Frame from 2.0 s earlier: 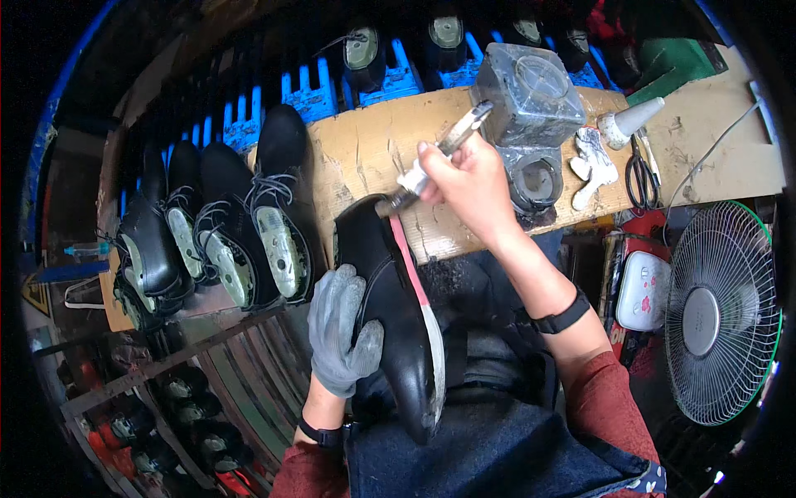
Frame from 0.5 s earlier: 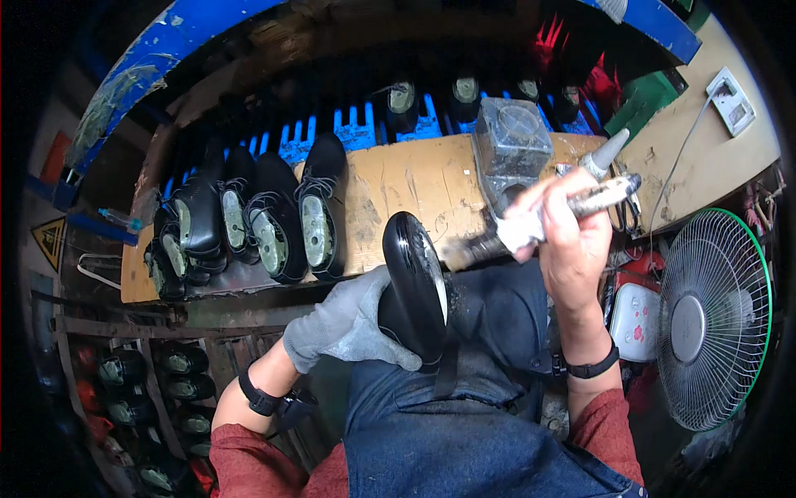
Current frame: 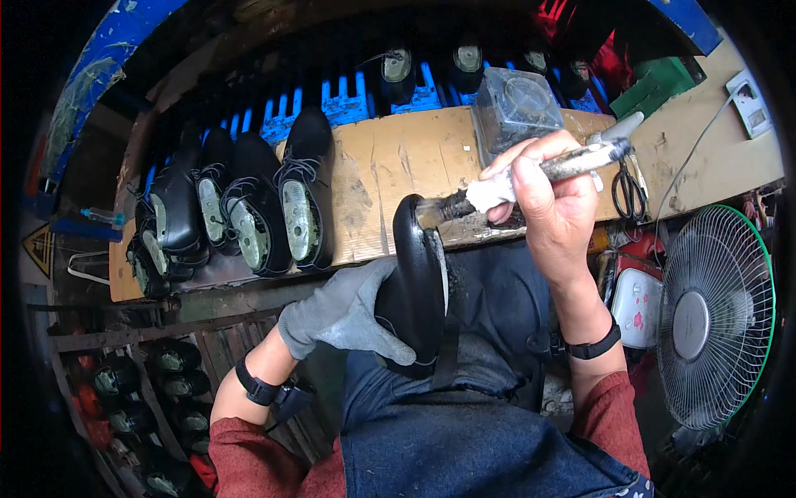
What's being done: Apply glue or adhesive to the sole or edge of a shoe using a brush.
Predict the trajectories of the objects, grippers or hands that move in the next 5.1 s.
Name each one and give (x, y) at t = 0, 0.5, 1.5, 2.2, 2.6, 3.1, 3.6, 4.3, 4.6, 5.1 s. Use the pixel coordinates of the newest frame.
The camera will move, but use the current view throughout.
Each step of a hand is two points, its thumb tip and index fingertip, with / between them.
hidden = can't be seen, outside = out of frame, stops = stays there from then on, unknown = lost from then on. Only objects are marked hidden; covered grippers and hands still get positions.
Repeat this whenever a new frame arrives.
glue brush with cloth-wrapped handle: (522, 182) (498, 255) (460, 227) (470, 291) (400, 364) (476, 353) (476, 280) (489, 290) (499, 240) (490, 312)
black leather shoe: (413, 284) (405, 279) (412, 271) (410, 277) (391, 209) (365, 266) (341, 325) (341, 323) (366, 285) (393, 265)
left hand: (408, 358)/(413, 272) (366, 314)/(400, 278) (376, 283)/(410, 270) (366, 278)/(425, 259) (370, 288)/(393, 260) (371, 305)/(360, 266) (381, 290)/(374, 257) (388, 295)/(371, 241) (362, 296)/(389, 272) (361, 259)/(393, 238)
right hand: (517, 168)/(519, 172) (460, 272)/(476, 251) (451, 215)/(461, 221) (440, 301)/(461, 293) (432, 386)/(428, 352) (468, 364)/(477, 358) (461, 292)/(457, 285) (476, 322)/(460, 316) (458, 278)/(443, 256) (462, 325)/(469, 308)

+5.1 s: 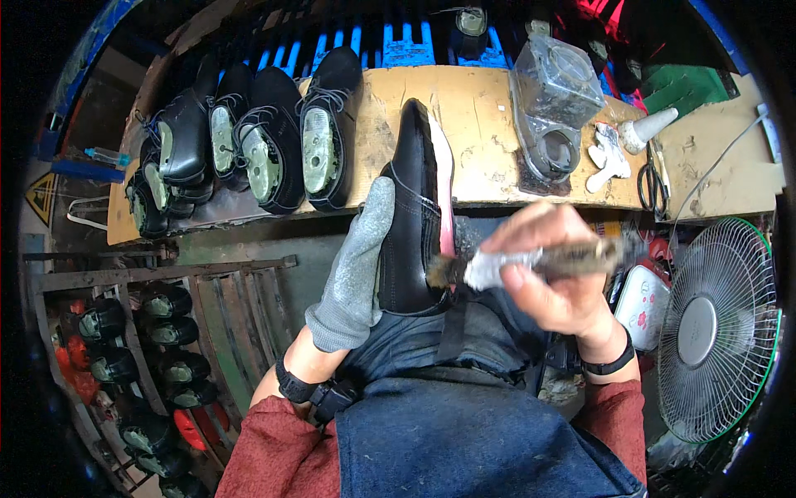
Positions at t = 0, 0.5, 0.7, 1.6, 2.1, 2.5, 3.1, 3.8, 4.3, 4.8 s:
glue brush with cloth-wrapped handle: (529, 264) (565, 85) (537, 54) (588, 192) (626, 183) (595, 160) (560, 140) (494, 139) (454, 100) (497, 184)
black leather shoe: (414, 212) (412, 184) (423, 190) (415, 63) (395, 12) (428, 19) stops
black leather shoe: (328, 131) (328, 131) (328, 131) (328, 131) (333, 127) (337, 124) (367, 134) (402, 242) (400, 253) (406, 246)
left hand: (382, 199)/(417, 183) (397, 228)/(357, 188) (406, 252)/(363, 199) (387, 62)/(364, 58) (438, 4)/(396, 5) (382, 93)/(338, 48) (384, 126)/(364, 67) (390, 248)/(388, 205) (387, 267)/(377, 211) (395, 247)/(392, 209)
right hand: (495, 276)/(506, 256) (572, 73)/(559, 78) (544, 39)/(532, 49) (602, 178)/(588, 178) (633, 172)/(627, 173) (589, 160)/(591, 151) (551, 144)/(556, 131) (501, 133)/(499, 138) (444, 92)/(449, 106) (485, 160)/(491, 171)

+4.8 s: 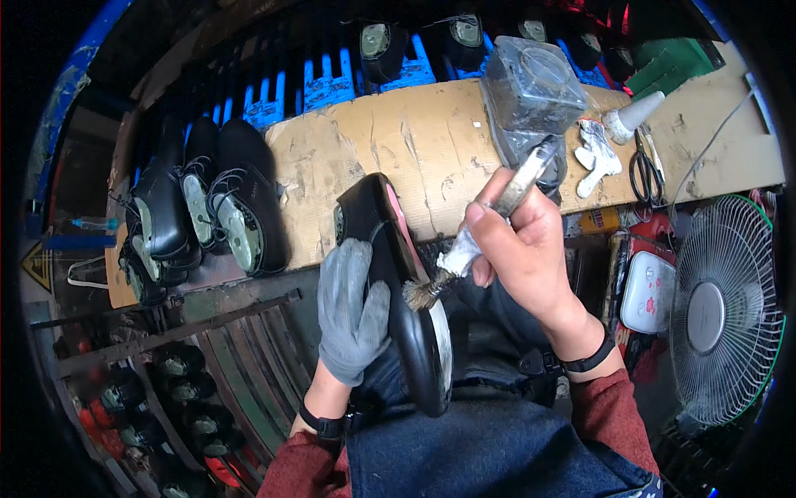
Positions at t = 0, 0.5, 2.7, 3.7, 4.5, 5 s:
glue brush with cloth-wrapped handle: (479, 233) (559, 354) (510, 226) (470, 314) (512, 405) (499, 216)
black leather shoe: (398, 293) (403, 292) (416, 261) (407, 264) (364, 173) (385, 293)
left hand: (387, 295)/(376, 263) (399, 279)/(368, 222) (380, 273)/(426, 253) (441, 295)/(421, 252) (382, 344)/(379, 321) (372, 306)/(374, 265)
right hand: (462, 209)/(471, 218) (533, 373)/(544, 335) (507, 212)/(509, 217) (442, 338)/(460, 316) (508, 401)/(522, 401) (466, 281)/(449, 238)

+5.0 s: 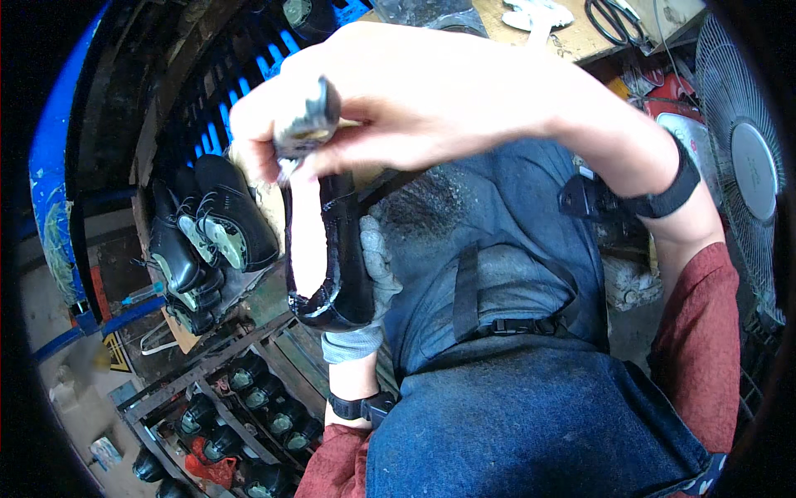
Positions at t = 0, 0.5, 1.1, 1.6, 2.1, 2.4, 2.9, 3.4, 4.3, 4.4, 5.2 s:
glue brush with cloth-wrapped handle: (306, 122) (380, 12) (341, 1) (374, 112) (411, 210) (458, 122) (525, 63) (506, 22) (532, 35) (539, 52) (317, 95)
black leather shoe: (323, 243) (303, 208) (304, 203) (276, 202) (267, 200) (195, 143) (244, 45) (232, 49) stops
black leather shoe: (234, 214) (234, 214) (234, 214) (234, 214) (234, 214) (234, 214) (234, 214) (248, 211) (316, 201) (350, 227) (374, 252)
left hand: (326, 259)/(321, 220) (325, 228)/(329, 213) (324, 240)/(327, 219) (292, 238)/(310, 199) (287, 231)/(298, 202) (242, 145)/(257, 144) (274, 8)/(251, 15) (257, 186)/(217, 176) (308, 205)/(243, 179) (326, 232)/(295, 212) (350, 270)/(325, 233)
right hand: (282, 202)/(273, 170) outside/(367, 7) outside/(324, 6) (351, 120)/(363, 107) (392, 229)/(401, 210) (445, 118)/(458, 108) (512, 52)/(523, 56) (496, 16)/(498, 14) (519, 27)/(524, 31) (524, 39)/(524, 43) (299, 91)/(316, 95)

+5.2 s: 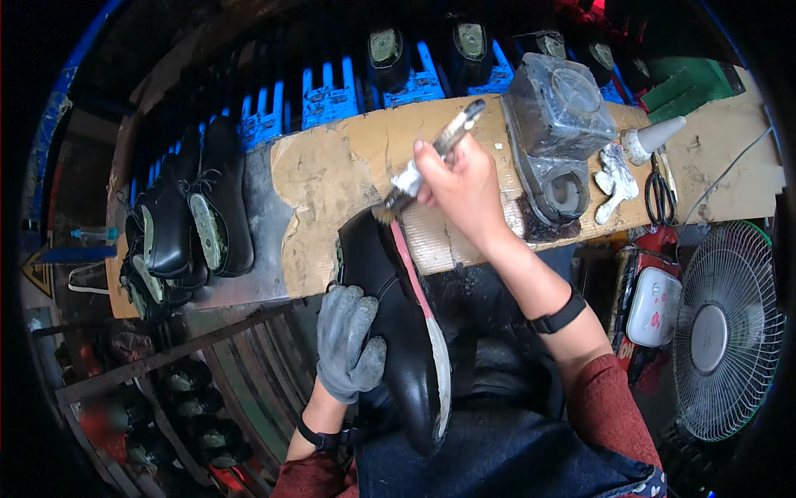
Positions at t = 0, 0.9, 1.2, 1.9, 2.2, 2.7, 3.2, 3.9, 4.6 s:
glue brush with cloth-wrapped handle: (429, 162) (556, 384) (559, 463) (582, 297) (546, 315) (614, 195) (548, 259) (491, 291) (409, 475)
black leather shoe: (398, 326) (405, 311) (402, 305) (410, 321) (407, 312) (396, 301) (414, 284) (413, 292) (387, 210)
left hand: (378, 342)/(370, 301) (389, 319)/(383, 294) (389, 303)/(371, 263) (419, 402)/(414, 308) (411, 392)/(418, 306) (361, 322)/(412, 298) (381, 308)/(415, 282) (381, 308)/(419, 270) (411, 336)/(399, 302)
right hand: (415, 146)/(426, 160) (532, 388)/(539, 370) (518, 464)/(551, 461) (578, 287)/(565, 270) (518, 322)/(532, 293) (599, 178)/(607, 185) (542, 249)/(542, 251) (458, 293)/(479, 294) (455, 469)/(441, 443)

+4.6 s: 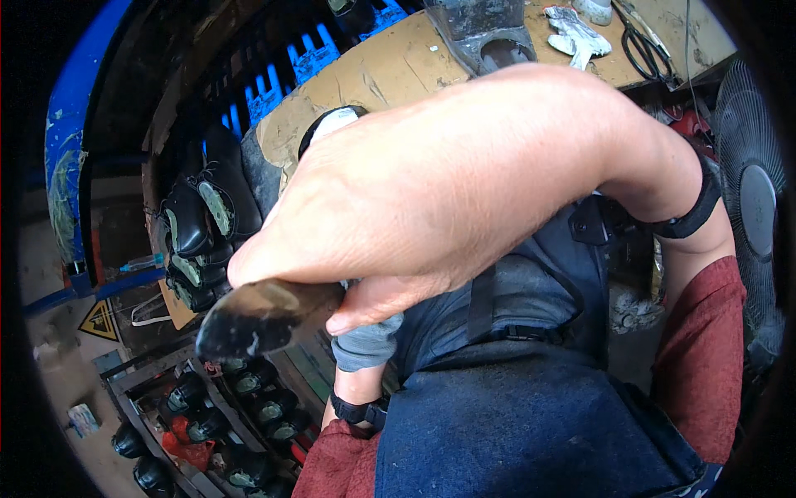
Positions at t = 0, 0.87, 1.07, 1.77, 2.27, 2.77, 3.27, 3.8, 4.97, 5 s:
glue brush with cloth-wrapped handle: (274, 317) (369, 218) (386, 84) (556, 48) (564, 36) (537, 45) (570, 55) (405, 118) (457, 205) (460, 216)
black leather shoe: (331, 131) (331, 283) (319, 223) (281, 29) (285, 37) stops
black leather shoe: (185, 214) (185, 214) (185, 214) (185, 214) (185, 214) (255, 196) (307, 201) (379, 237) stops
left hand: (398, 246)/(380, 215) (312, 239)/(367, 214) (308, 241)/(379, 216) (319, 12)/(303, 34) (249, 152)/(219, 148) (273, 193)/(232, 159) (345, 176)/(311, 147) (373, 248)/(346, 211) (383, 233)/(347, 200) (382, 232)/(344, 199)
right hand: (348, 334)/(317, 289) (345, 210)/(320, 208) (364, 128)/(341, 115) (552, 62)/(552, 43) (553, 39)/(550, 31) (521, 52)/(515, 38) (556, 44)/(556, 43) (385, 101)/(398, 106) (413, 207)/(440, 195) (415, 220)/(442, 204)

